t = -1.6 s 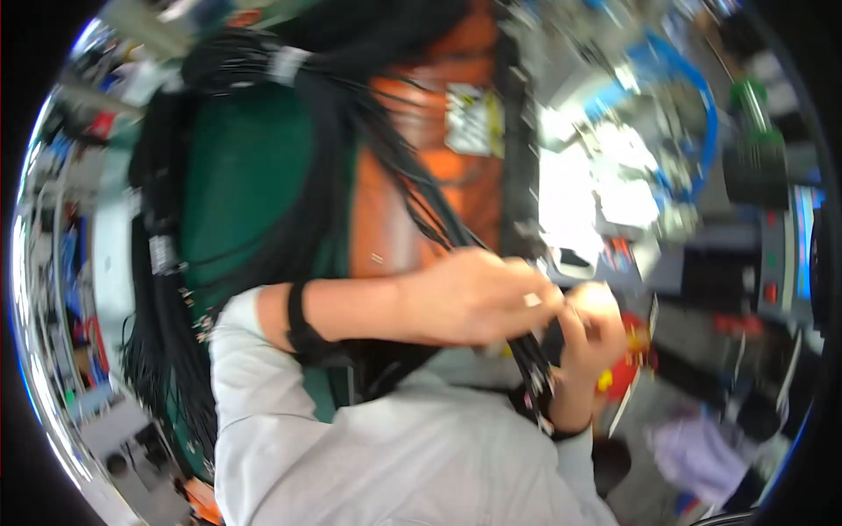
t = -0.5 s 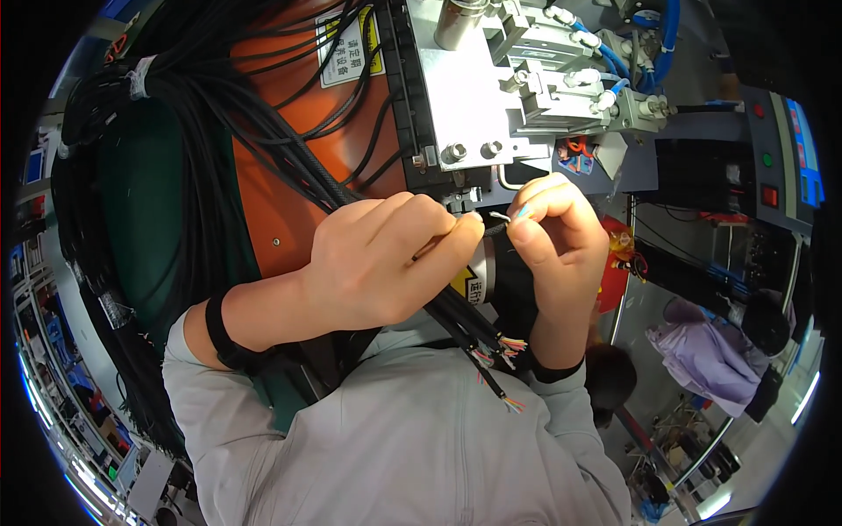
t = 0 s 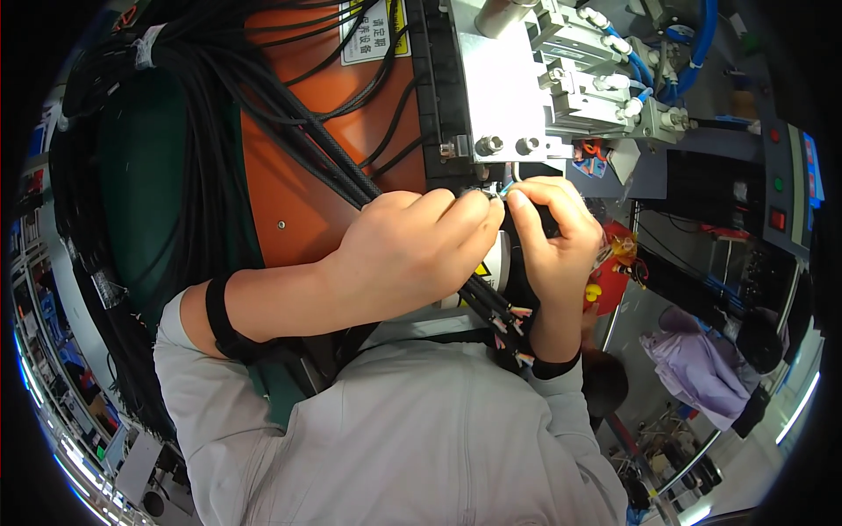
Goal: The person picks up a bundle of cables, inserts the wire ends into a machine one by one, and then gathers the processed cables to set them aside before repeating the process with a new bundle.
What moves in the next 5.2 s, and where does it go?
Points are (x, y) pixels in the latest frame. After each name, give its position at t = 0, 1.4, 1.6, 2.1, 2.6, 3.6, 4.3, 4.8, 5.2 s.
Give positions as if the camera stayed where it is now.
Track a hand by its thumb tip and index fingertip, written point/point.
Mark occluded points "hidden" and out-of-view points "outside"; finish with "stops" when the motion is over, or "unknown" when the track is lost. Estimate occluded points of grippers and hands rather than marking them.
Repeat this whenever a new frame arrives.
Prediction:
left hand: (454, 238)/(494, 204) (472, 239)/(502, 211) (495, 246)/(525, 213) (478, 237)/(480, 220) (468, 246)/(484, 215) (456, 215)/(486, 189) (469, 230)/(491, 203) (476, 238)/(478, 217) (482, 241)/(469, 230)
right hand: (514, 195)/(520, 196) (513, 271)/(531, 254) (516, 255)/(536, 236) (516, 214)/(538, 201) (526, 219)/(543, 225) (502, 184)/(504, 191) (521, 267)/(538, 244) (497, 220)/(522, 210) (503, 214)/(530, 211)

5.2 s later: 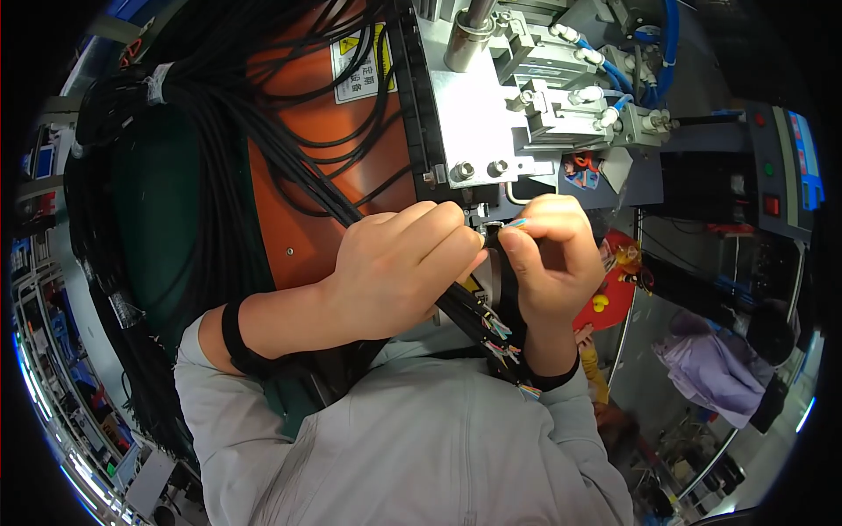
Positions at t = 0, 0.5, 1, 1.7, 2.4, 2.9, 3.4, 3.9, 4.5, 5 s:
left hand: (473, 258)/(458, 249) (477, 257)/(461, 249) (481, 267)/(476, 246) (475, 251)/(461, 240) (477, 259)/(458, 248) (479, 256)/(453, 250) (481, 264)/(461, 253) (474, 258)/(459, 246) (465, 258)/(474, 233) (450, 252)/(467, 231)
right hand: (490, 232)/(514, 227) (495, 238)/(521, 230) (512, 278)/(524, 267) (511, 235)/(517, 218) (483, 261)/(493, 240) (502, 240)/(506, 220) (495, 253)/(504, 247) (501, 241)/(517, 229) (503, 241)/(513, 236) (502, 206)/(506, 203)

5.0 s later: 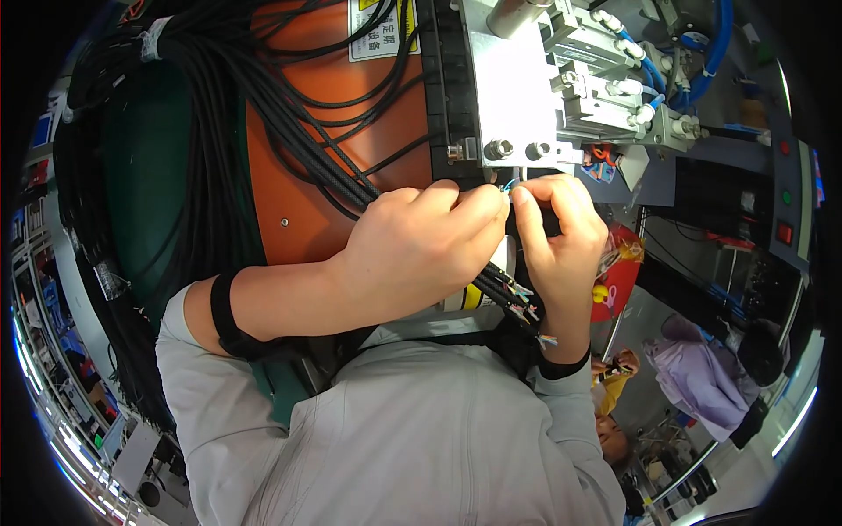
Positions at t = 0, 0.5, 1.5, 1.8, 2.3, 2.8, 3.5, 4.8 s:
left hand: (462, 236)/(484, 215) (459, 231)/(499, 200) (462, 222)/(464, 218) (453, 217)/(479, 197) (435, 222)/(452, 206) (501, 244)/(522, 208) (470, 232)/(482, 215) (459, 231)/(498, 202)
right hand: (522, 192)/(526, 189) (514, 192)/(520, 192) (508, 184)/(510, 183) (512, 185)/(518, 185) (583, 182)/(577, 180) (520, 251)/(534, 239) (509, 219)/(534, 201) (516, 193)/(522, 198)

